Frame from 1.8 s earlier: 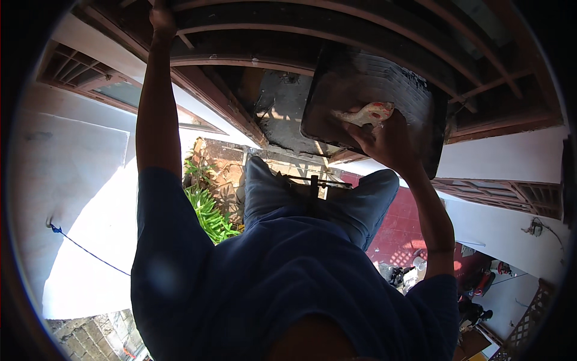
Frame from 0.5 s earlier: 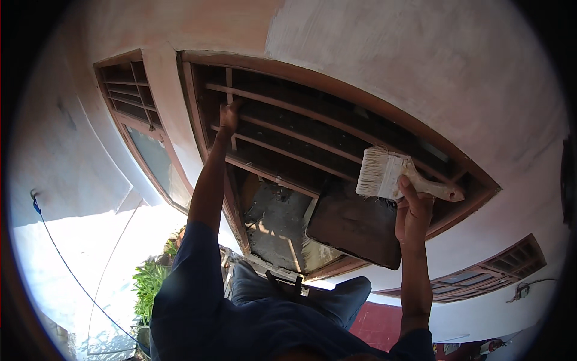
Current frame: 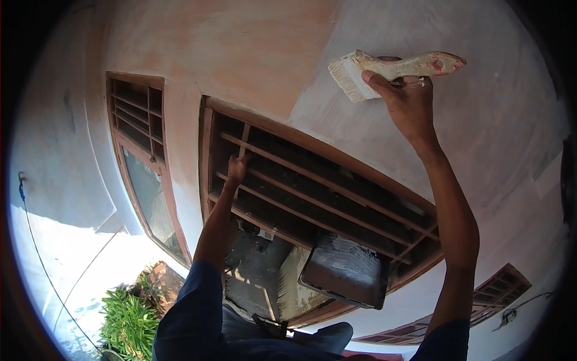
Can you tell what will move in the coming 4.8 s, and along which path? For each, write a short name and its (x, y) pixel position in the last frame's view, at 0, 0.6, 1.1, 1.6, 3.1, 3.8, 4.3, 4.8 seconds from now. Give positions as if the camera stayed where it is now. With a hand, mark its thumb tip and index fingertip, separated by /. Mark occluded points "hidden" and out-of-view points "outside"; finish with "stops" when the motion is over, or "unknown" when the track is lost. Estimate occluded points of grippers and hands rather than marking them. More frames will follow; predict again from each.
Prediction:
wide paintbrush with red-marked handle: (383, 70) (372, 11) (329, 86) outside outside (339, 118) outside (387, 94)
left hand: (247, 156)/(251, 153) (250, 158)/(253, 154) (254, 156)/(252, 153) stops
right hand: (371, 70)/(373, 64) (361, 12)/(376, 16) (341, 81)/(333, 69) outside outside (349, 113)/(339, 96) outside (380, 100)/(386, 91)

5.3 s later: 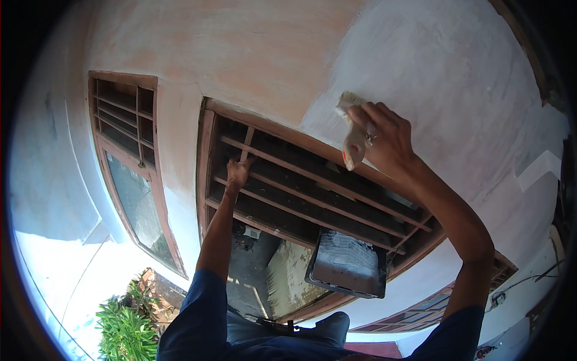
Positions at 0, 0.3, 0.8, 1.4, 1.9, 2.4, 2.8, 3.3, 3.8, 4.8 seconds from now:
wide paintbrush with red-marked handle: (353, 128) (359, 45) (319, 125) (357, 132) (451, 4) outside (426, 6) (365, 140) (466, 53) (417, 140)
left hand: (254, 159)/(254, 155) (259, 160)/(250, 157) (256, 161)/(252, 155) (255, 159)/(242, 156) (248, 161)/(250, 156) (250, 165)/(257, 158) (255, 160)/(256, 157) (254, 161)/(253, 155) (245, 161)/(248, 155) (241, 158)/(247, 151)
right hand: (366, 122)/(359, 104) (354, 57)/(363, 54) (326, 125)/(329, 118) (370, 131)/(364, 112) (440, 4)/(451, 10) outside (419, 10)/outside (376, 133)/(367, 115) (460, 62)/(465, 50) (414, 148)/(416, 136)

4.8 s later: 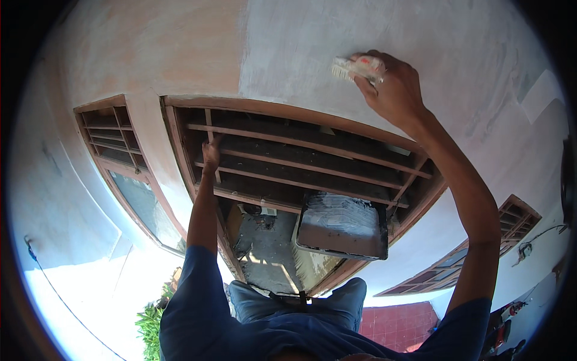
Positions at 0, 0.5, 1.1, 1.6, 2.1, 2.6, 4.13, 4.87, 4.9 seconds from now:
wide paintbrush with red-marked handle: (358, 69) (344, 190) (400, 263) (375, 225) (331, 92) outside (379, 233) (365, 238) (364, 238)
left hand: (217, 141)/(222, 133) (215, 138)/(220, 134) (212, 138)/(217, 133) (210, 137)/(216, 134) (217, 138)/(223, 134) (221, 136)/(225, 134) (202, 129)/(207, 124) stops
right hand: (357, 79)/(355, 64) (339, 188)/(342, 174) (400, 268)/(399, 261) (369, 228)/(371, 220) (314, 99)/(319, 92) outside (369, 240)/(373, 232) (357, 247)/(357, 239) (355, 246)/(356, 238)

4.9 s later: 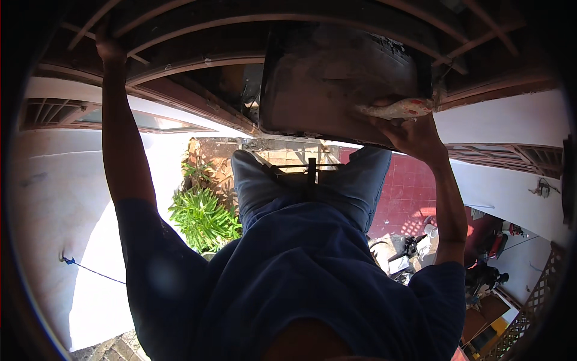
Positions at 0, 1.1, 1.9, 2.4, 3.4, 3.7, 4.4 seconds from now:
wide paintbrush with red-marked handle: (393, 110) (407, 102) hidden hidden hidden hidden hidden
left hand: (105, 22)/(112, 10) (124, 25)/(132, 13) (165, 23)/(174, 14) (182, 20)/(184, 8) stops
right hand: (377, 122)/(379, 108) (421, 101)/(414, 88) unknown

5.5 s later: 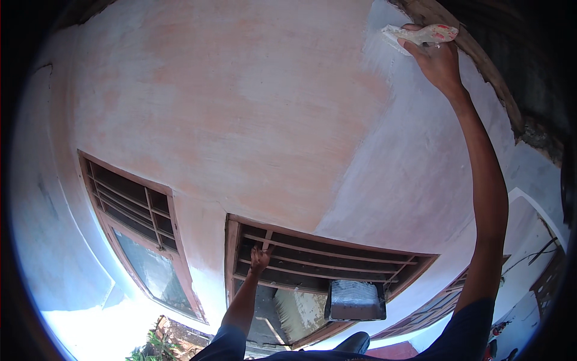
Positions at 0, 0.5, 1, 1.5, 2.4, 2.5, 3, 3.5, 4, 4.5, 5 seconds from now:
wide paintbrush with red-marked handle: (415, 37) (418, 21) (368, 98) (436, 10) (345, 200) (361, 162) (348, 190) (411, 110) (353, 207) (333, 238) (336, 231)
right hand: (404, 36)/(406, 25) (406, 20)/(422, 26) (362, 101)/(363, 86) (422, 13)/(427, 7) (347, 194)/(344, 182) (356, 170)/(357, 158) (352, 191)/(345, 174) (391, 112)/(394, 100) (342, 205)/(342, 199) (324, 231)/(324, 225) (323, 230)/(324, 222)

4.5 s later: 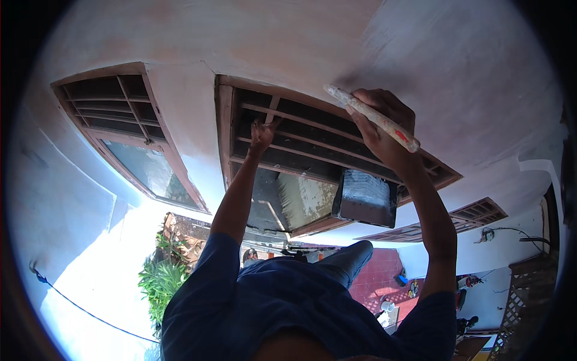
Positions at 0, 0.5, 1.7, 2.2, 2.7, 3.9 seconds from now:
wide paintbrush with red-marked handle: (370, 115) (373, 106) (390, 91) hidden (420, 49) outside
right hand: (357, 103)/(359, 93) (355, 101)/(359, 90) (386, 85)/(386, 66) unknown

